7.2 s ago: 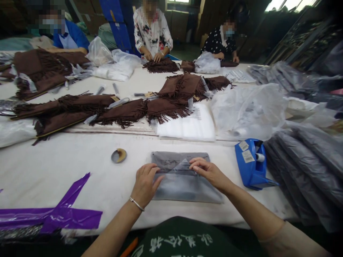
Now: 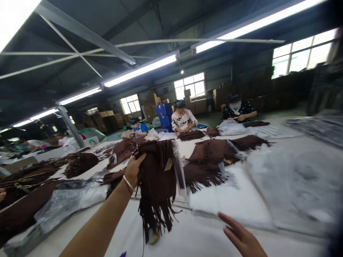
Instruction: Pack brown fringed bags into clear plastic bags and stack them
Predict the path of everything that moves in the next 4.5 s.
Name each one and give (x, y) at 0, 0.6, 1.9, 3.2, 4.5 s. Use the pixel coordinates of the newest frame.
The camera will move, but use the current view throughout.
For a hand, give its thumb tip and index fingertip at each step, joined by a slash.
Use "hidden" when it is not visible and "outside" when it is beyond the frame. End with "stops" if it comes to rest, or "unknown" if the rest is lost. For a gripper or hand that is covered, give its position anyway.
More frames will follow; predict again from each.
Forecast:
brown fringed bag with paper tag: (158, 178) outside (228, 232) outside outside
left hand: (148, 154)/(148, 151) (185, 226)/(182, 221) (191, 244)/(202, 239) outside outside
right hand: (224, 230)/(218, 217) outside/(262, 239) outside outside outside/(164, 247)

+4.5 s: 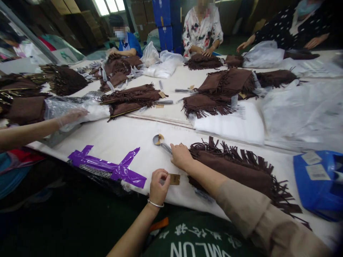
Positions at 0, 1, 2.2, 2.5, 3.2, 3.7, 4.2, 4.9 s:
brown fringed bag with paper tag: (233, 177) (238, 187) (236, 180) (236, 179) (239, 181) (235, 178) (243, 178) (234, 172)
left hand: (169, 176)/(169, 179) (180, 159)/(179, 160) (187, 170)/(189, 172) (203, 166)/(202, 161) (227, 184)/(225, 166) (249, 209)/(267, 197) (261, 206)/(284, 207) (263, 212)/(280, 214)
right hand: (173, 156)/(170, 146) (212, 222)/(198, 219) (218, 194)/(204, 180) (227, 202)/(209, 187) (220, 211)/(208, 193) (308, 209)/(302, 195) (300, 207)/(284, 195) (244, 183)/(249, 166)

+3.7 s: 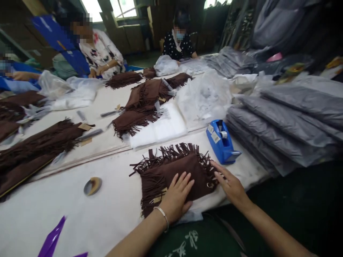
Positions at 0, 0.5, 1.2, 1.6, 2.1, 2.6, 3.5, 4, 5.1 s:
brown fringed bag with paper tag: (174, 180) (177, 178) (168, 178) (171, 184) (171, 180) (167, 180) (173, 187) (172, 181) (173, 185)
left hand: (191, 202)/(195, 182) (193, 195)/(202, 185) (190, 204)/(198, 197) (124, 183)/(131, 184) (150, 154)/(158, 161) (156, 170)/(163, 161) (88, 188)/(92, 187) (120, 156)/(123, 152) (143, 121)/(144, 124)
right hand: (216, 173)/(212, 164) (212, 175)/(203, 173) (179, 182)/(178, 163) (213, 159)/(205, 162) (176, 146)/(172, 155) (172, 159)/(165, 159) (164, 197)/(155, 183) (164, 195)/(155, 181) (164, 135)/(164, 141)

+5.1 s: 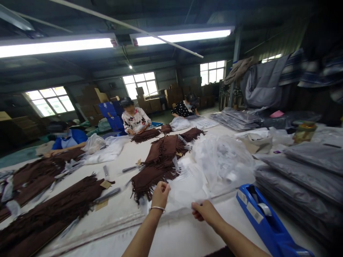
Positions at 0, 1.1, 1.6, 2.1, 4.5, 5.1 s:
brown fringed bag with paper tag: (221, 253) (221, 253) (221, 253) (221, 253) outside outside
clear plastic bag with printed text: (185, 187) (194, 211) (191, 197) (195, 208) outside outside
left hand: (169, 186)/(168, 189) (162, 223)/(158, 228) (160, 219)/(167, 224) (172, 224)/(175, 231) outside outside
right hand: (192, 206)/(191, 216) (234, 226)/(225, 211) (238, 222)/(236, 202) (241, 248)/(231, 250) outside outside

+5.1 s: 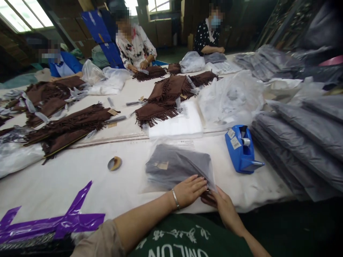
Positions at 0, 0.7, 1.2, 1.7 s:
left hand: (200, 194)/(209, 188) (204, 195)/(211, 186) (211, 191)/(209, 183) (197, 196)/(200, 191)
right hand: (211, 188)/(205, 182) (216, 187)/(215, 174) (219, 193)/(217, 180) (213, 218)/(209, 200)

